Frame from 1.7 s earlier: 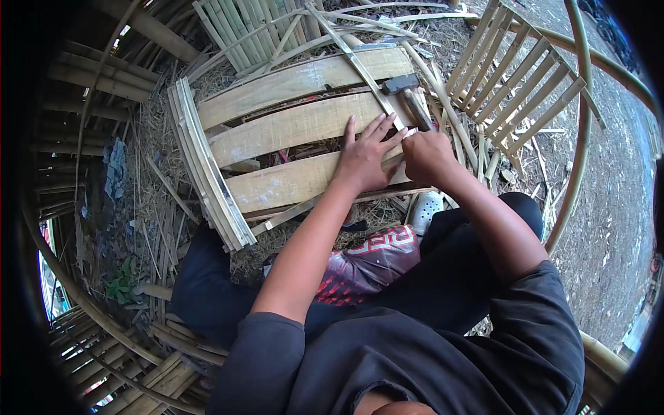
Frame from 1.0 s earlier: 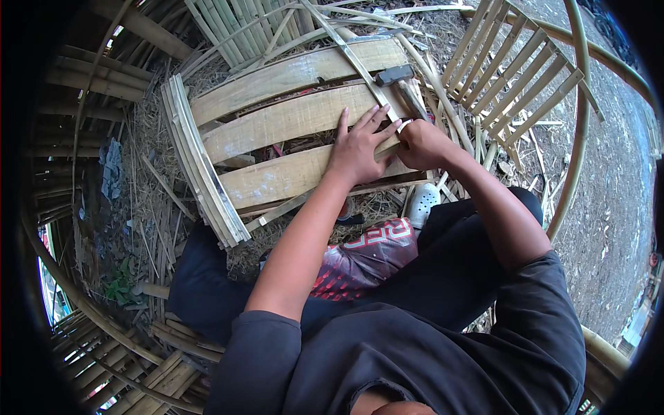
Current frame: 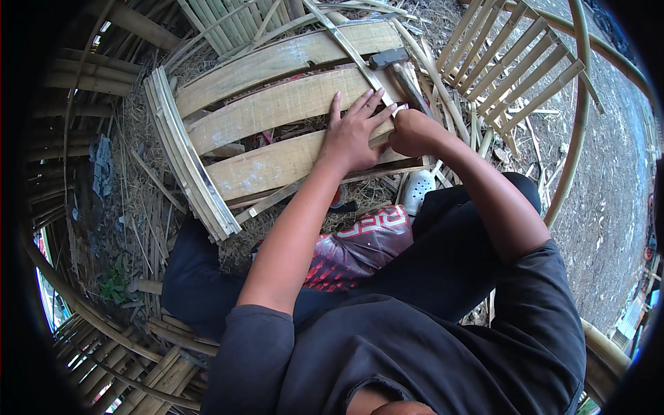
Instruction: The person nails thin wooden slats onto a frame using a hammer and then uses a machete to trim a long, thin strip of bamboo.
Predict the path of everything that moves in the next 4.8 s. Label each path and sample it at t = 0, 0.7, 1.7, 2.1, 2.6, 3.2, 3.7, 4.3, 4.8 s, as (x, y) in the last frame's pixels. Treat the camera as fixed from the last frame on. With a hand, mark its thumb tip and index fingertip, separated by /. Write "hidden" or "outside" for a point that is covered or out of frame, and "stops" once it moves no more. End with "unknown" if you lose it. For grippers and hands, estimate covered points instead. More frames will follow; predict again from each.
bamboo frame of slats on a crosspiece: (288, 191) (290, 190) (288, 190) (288, 187) (295, 165) (296, 167) stops
left hand: (384, 144)/(397, 107) (387, 143)/(396, 107) (387, 148)/(391, 112) (381, 141)/(385, 123) (374, 119)/(370, 109) (375, 115)/(362, 112) (382, 125)/(366, 122) (381, 129)/(366, 125) (379, 130)/(365, 123)
right hand: (397, 142)/(405, 138) (408, 132)/(407, 117) (404, 129)/(402, 115) (420, 136)/(419, 124) (393, 123)/(396, 114) (391, 110)/(383, 112) (394, 125)/(391, 127) (395, 126)/(401, 129) (395, 128)/(401, 130)

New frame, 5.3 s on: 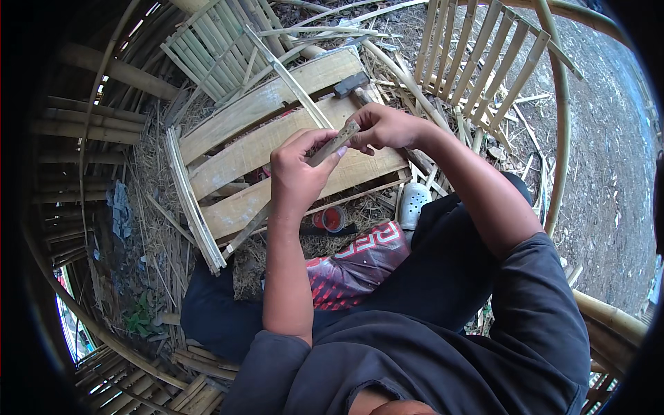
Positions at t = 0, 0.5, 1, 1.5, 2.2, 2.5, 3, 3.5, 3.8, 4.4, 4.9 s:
bamboo frame of slats on a crosspiece: (264, 214) (281, 137) (285, 137) (295, 142) (295, 138) (295, 138) (279, 151) (279, 152) (279, 150) (278, 146) (271, 136)
left hand: (341, 151)/(332, 133) (292, 150)/(278, 123) (291, 152)/(278, 125) (305, 155)/(294, 127) (301, 151)/(291, 126) (299, 149)/(292, 123) (281, 118)/(297, 110) (283, 140)/(294, 111) (285, 133)/(294, 112) (274, 123)/(287, 103) (281, 145)/(277, 111)
right hand: (350, 150)/(352, 153) (313, 144)/(327, 150) (298, 149)/(312, 153) unknown

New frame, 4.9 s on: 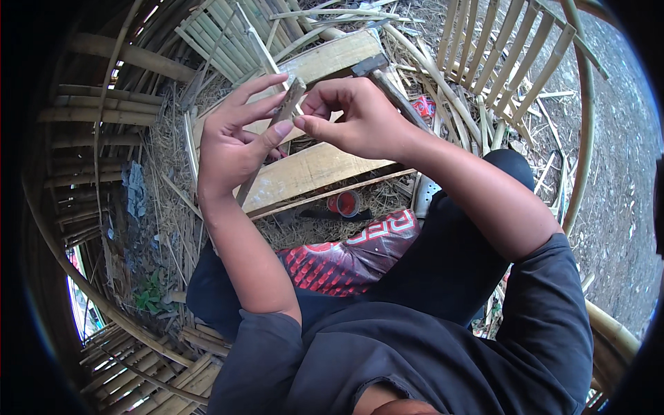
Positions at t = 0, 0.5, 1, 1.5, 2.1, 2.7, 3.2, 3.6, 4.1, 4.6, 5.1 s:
hammer with wooden handle: (389, 90) (389, 90) (389, 90) (389, 90) (389, 90) (389, 90) (389, 90) (389, 90) (371, 81) (398, 77) (408, 142)
bamboo frame of slats on a crosspiece: (280, 116) (267, 97) (277, 96) (276, 97) (277, 102) (291, 103) (257, 205) (269, 201) (277, 201) (281, 197) (287, 195)
left hand: (290, 126)/(287, 91) (270, 112)/(262, 82) (271, 109)/(270, 84) (273, 113)/(269, 87) (279, 120)/(273, 94) (291, 122)/(289, 97) (337, 128)/(339, 109) (347, 142)/(349, 123) (347, 147)/(350, 130) (338, 137)/(342, 118) (332, 133)/(327, 104)
right hand: (298, 124)/(304, 124) (284, 120)/(294, 122) (291, 92)/(286, 100) (284, 109)/(279, 105) (286, 119)/(280, 114) (305, 81)/(296, 109) (345, 102)/(338, 117) (358, 115)/(352, 125) (373, 103)/(390, 97) (418, 103)/(437, 102) (438, 119)/(438, 117)

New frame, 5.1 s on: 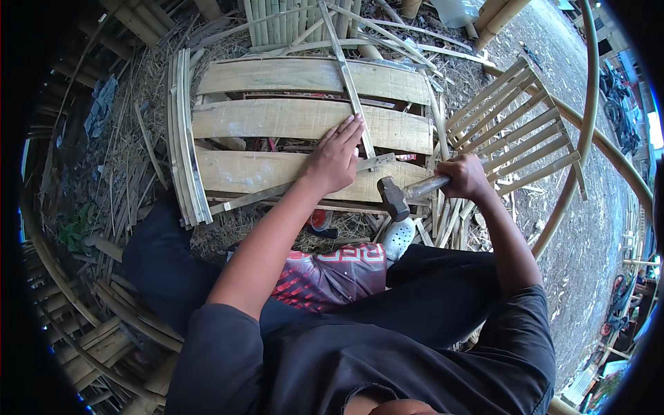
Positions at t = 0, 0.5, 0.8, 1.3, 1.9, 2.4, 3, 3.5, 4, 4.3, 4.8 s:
hammer with wooden handle: (417, 190) (420, 188) (423, 180) (411, 150) (403, 211) (388, 203) (411, 153) (415, 181) (408, 162) (415, 168) (422, 176)
right hand: (445, 180)/(447, 178) (440, 177)/(440, 175) (443, 173)/(446, 171) (430, 175)/(434, 175) (405, 208)/(390, 223) (394, 199)/(376, 213) (415, 174)/(418, 193) (440, 160)/(444, 157) (440, 160)/(444, 156) (434, 163)/(441, 158) (434, 161)/(438, 155)

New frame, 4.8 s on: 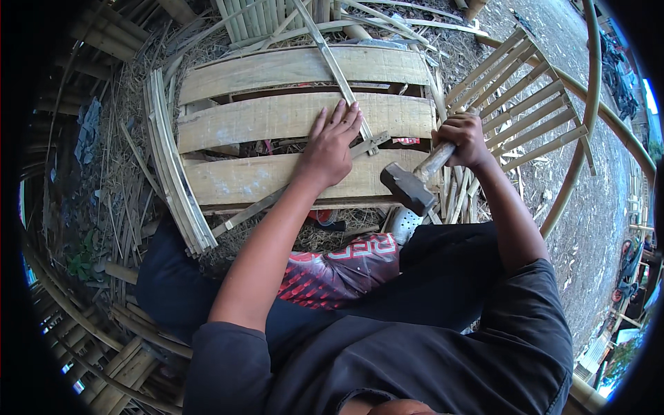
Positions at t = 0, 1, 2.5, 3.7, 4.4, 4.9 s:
hammer with wooden handle: (431, 166) (416, 134) (410, 94) (426, 83) (406, 90) (403, 100)
bamboo frame of slats on a crosspiece: (273, 199) (273, 197) (328, 52) (356, 92) stops
left hand: (340, 140)/(360, 111) (344, 138)/(360, 111) (350, 92)/(353, 73) (344, 80)/(345, 69) stops
right hand: (440, 144)/(443, 138) (432, 146)/(440, 147) (409, 113)/(413, 140) (419, 100)/(409, 130) (404, 105)/(397, 133) (395, 113)/(389, 143)

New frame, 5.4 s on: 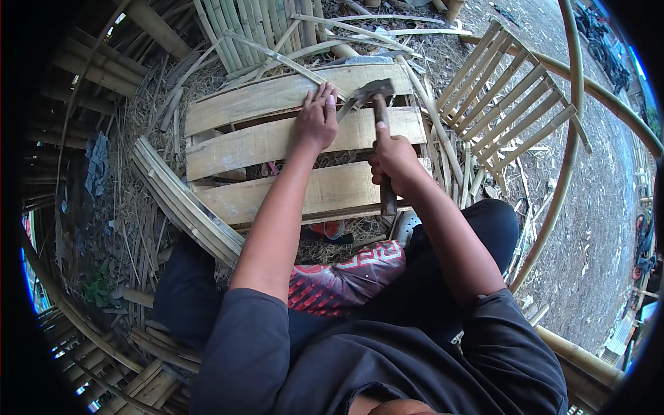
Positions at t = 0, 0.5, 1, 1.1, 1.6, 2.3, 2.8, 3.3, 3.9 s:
hammer with wooden handle: (381, 116) (377, 113) (384, 97) (381, 103) (377, 107) (410, 70) (410, 116) (415, 183) (416, 168)
bamboo frame of slats on a crosspiece: (343, 110) (342, 110) (343, 109) (343, 109) (343, 109) (346, 110) (360, 147) (355, 165) hidden
right hand: (381, 119)/(379, 147) (377, 120)/(373, 146) (387, 121)/(396, 141) (387, 129)/(402, 142) (385, 130)/(401, 141) (422, 97)/(442, 103) (438, 119)/(447, 118) (434, 158)/(434, 153) (428, 147)/(435, 143)

